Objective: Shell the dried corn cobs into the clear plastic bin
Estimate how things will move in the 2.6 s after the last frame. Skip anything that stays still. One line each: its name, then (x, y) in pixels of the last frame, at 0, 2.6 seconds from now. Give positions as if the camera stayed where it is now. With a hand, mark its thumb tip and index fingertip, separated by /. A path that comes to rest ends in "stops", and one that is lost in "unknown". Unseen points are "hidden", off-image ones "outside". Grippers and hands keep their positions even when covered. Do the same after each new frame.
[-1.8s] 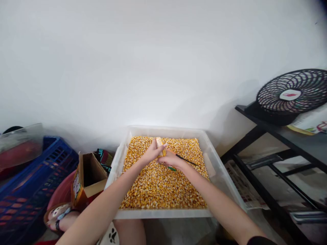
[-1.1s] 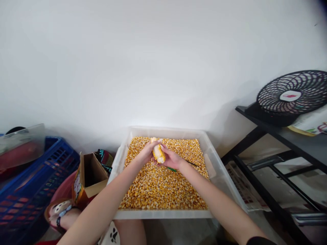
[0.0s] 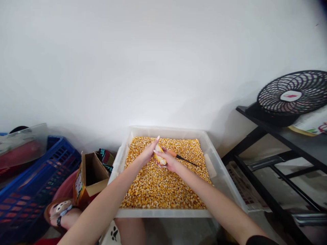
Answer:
dried yellow corn cob: (159, 153) (165, 149)
left hand: (159, 139)/(164, 148) (167, 161)/(166, 154)
right hand: (156, 152)/(155, 153) (171, 141)/(166, 144)

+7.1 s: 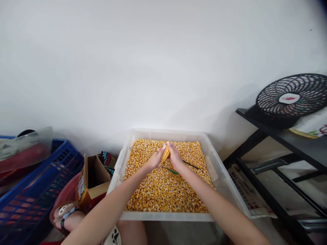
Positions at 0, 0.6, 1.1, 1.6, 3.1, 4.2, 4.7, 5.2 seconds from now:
left hand: (165, 148)/(169, 152) (166, 148)/(169, 153) (160, 145)/(164, 158) (166, 149)/(168, 150) (162, 146)/(166, 159) (166, 147)/(168, 148) (162, 145)/(167, 155) (163, 145)/(167, 155)

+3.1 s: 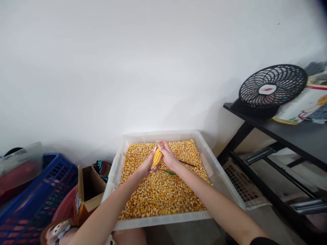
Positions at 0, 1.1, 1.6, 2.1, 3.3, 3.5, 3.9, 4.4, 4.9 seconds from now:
dried yellow corn cob: (157, 158) (160, 156) (157, 155) (157, 155) (159, 154) (160, 153) (160, 153) (160, 152) (161, 156)
left hand: (155, 149)/(160, 162) (158, 149)/(161, 150) (154, 148)/(160, 158) (155, 148)/(161, 158) (156, 149)/(159, 151) (158, 151)/(158, 153) (157, 150)/(157, 153) (158, 152)/(157, 154) (161, 155)/(157, 156)
right hand: (160, 146)/(160, 143) (160, 145)/(160, 145) (160, 145)/(158, 143) (160, 145)/(157, 145) (161, 148)/(158, 144) (163, 149)/(160, 146) (164, 148)/(161, 145) (164, 149)/(161, 145) (165, 152)/(163, 149)

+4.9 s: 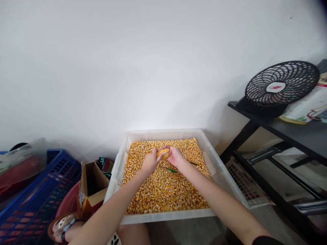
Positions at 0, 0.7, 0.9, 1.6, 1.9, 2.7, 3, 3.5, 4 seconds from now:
left hand: (163, 153)/(159, 153) (159, 148)/(159, 153) (158, 146)/(160, 151) (166, 160)/(164, 154) (166, 159)/(164, 152) (162, 158)/(161, 146) (160, 159)/(160, 148) (159, 157)/(158, 148) (163, 156)/(162, 152)
right hand: (167, 149)/(165, 146) (168, 148)/(164, 144) (168, 146)/(163, 142) (163, 145)/(162, 144) (165, 142)/(161, 143) (163, 144)/(161, 143) (164, 143)/(162, 142) (165, 142)/(161, 144) (169, 143)/(166, 142)

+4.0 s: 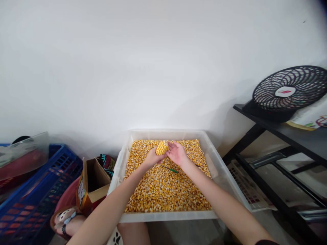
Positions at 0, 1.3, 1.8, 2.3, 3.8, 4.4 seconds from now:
dried yellow corn cob: (161, 149) (147, 147) (148, 147) (149, 146) (163, 150) (163, 150)
left hand: (166, 155)/(164, 151) (154, 151)/(151, 149) unknown
right hand: (172, 142)/(169, 142) (167, 149)/(167, 144) (76, 176)/(65, 187) (148, 142)/(147, 138) (167, 143)/(165, 142) (167, 143)/(165, 141)

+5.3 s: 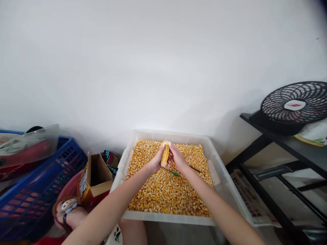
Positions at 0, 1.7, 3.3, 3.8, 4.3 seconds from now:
dried yellow corn cob: (165, 155) (151, 143) (154, 151) (152, 149) (155, 151)
left hand: (164, 145)/(172, 156) (154, 139)/(155, 146) (150, 139)/(155, 142) (147, 137)/(154, 141) (152, 138)/(155, 142)

